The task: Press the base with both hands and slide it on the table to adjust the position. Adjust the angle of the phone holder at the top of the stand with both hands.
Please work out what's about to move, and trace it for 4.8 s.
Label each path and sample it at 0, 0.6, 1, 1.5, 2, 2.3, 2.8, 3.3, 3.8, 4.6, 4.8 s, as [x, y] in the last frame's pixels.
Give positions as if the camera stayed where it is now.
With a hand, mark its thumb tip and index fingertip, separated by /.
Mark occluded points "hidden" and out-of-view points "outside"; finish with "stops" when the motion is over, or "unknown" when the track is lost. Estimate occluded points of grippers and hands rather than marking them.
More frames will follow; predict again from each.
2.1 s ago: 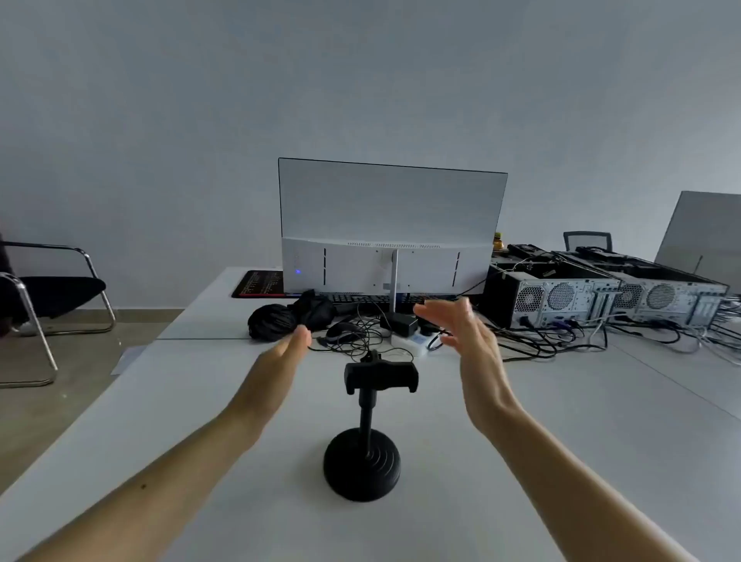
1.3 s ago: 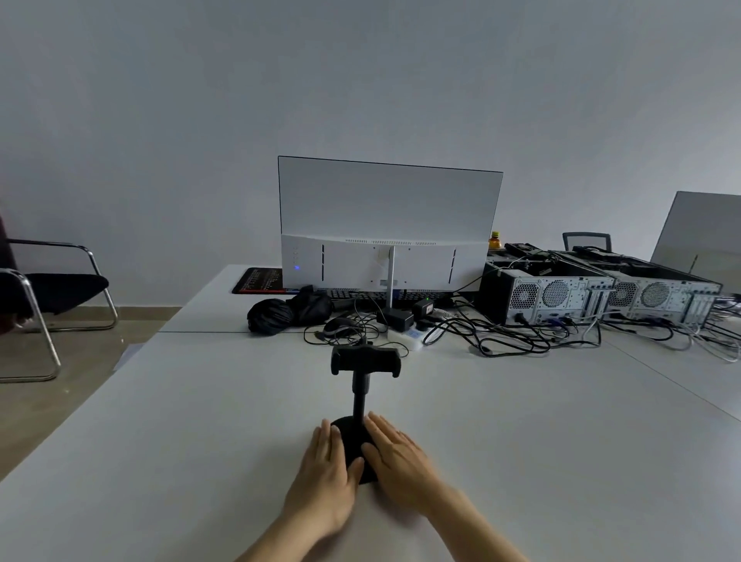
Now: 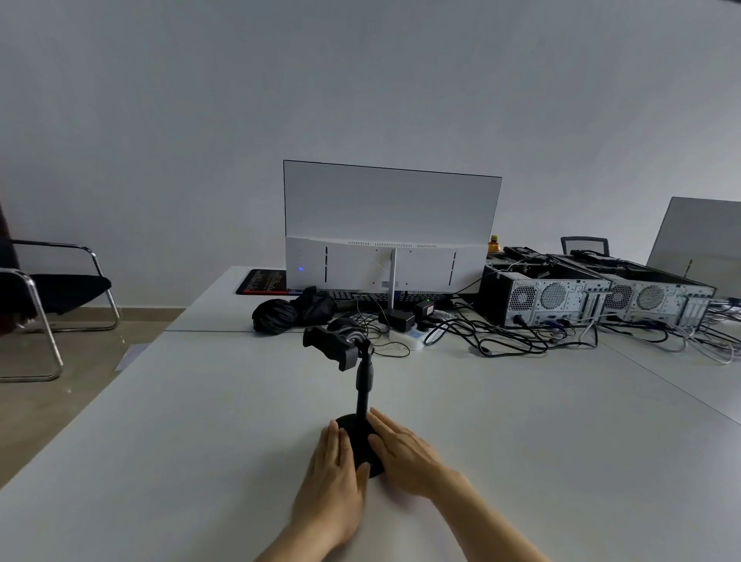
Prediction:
left hand: [363, 456]/[337, 422] [350, 443]/[339, 411] [348, 442]/[334, 405] [308, 342]/[290, 303] [312, 335]/[308, 298] [317, 335]/[313, 301] stops
right hand: [370, 431]/[367, 408] [360, 443]/[380, 415] [359, 442]/[376, 417] [345, 362]/[363, 328] [338, 338]/[342, 312] [331, 340]/[334, 316] [328, 329]/[324, 328] [324, 312]/[324, 335] [326, 342]/[331, 322] [332, 306]/[330, 324] [332, 345]/[330, 318]

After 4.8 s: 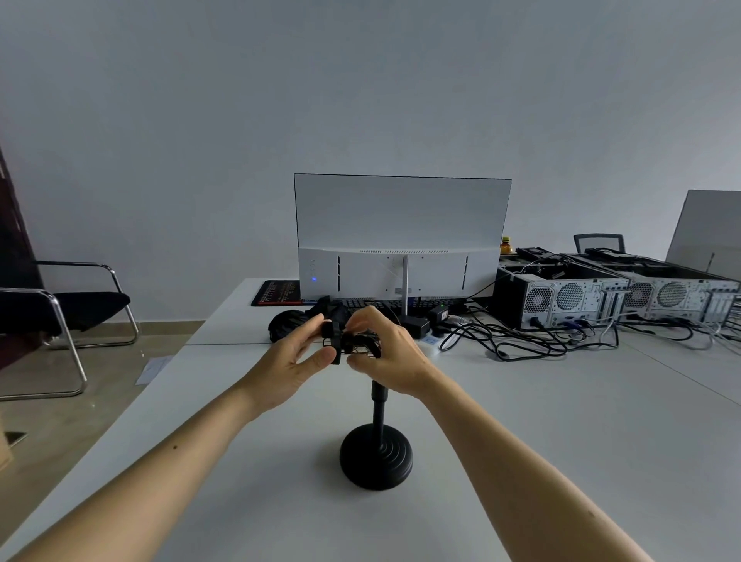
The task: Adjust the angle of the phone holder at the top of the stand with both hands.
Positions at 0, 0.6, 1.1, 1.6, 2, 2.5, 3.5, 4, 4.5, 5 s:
right hand: [351, 356]/[348, 329] [347, 334]/[346, 333] [348, 328]/[353, 358] [347, 347]/[348, 339] [348, 326]/[346, 337] [350, 336]/[361, 356] [353, 362]/[352, 330] [349, 332]/[354, 352] [345, 361]/[347, 330] [343, 349]/[343, 331]

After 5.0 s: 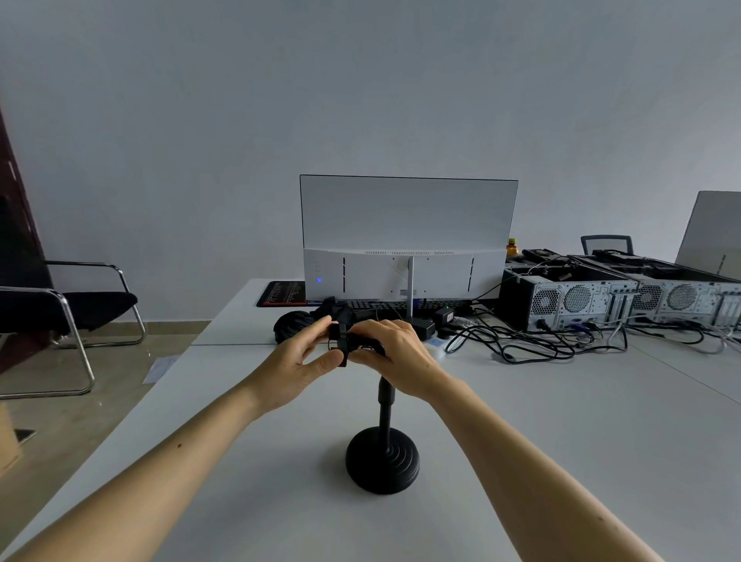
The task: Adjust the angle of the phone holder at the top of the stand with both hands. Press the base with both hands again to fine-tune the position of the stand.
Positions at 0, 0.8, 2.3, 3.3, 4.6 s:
left hand: [343, 353]/[334, 316] [362, 426]/[351, 383] [369, 458]/[351, 430] [364, 455]/[356, 425] [371, 461]/[350, 430]
right hand: [349, 350]/[349, 332] [390, 419]/[409, 383] [387, 470]/[385, 424] [371, 473]/[393, 433] [379, 473]/[386, 427]

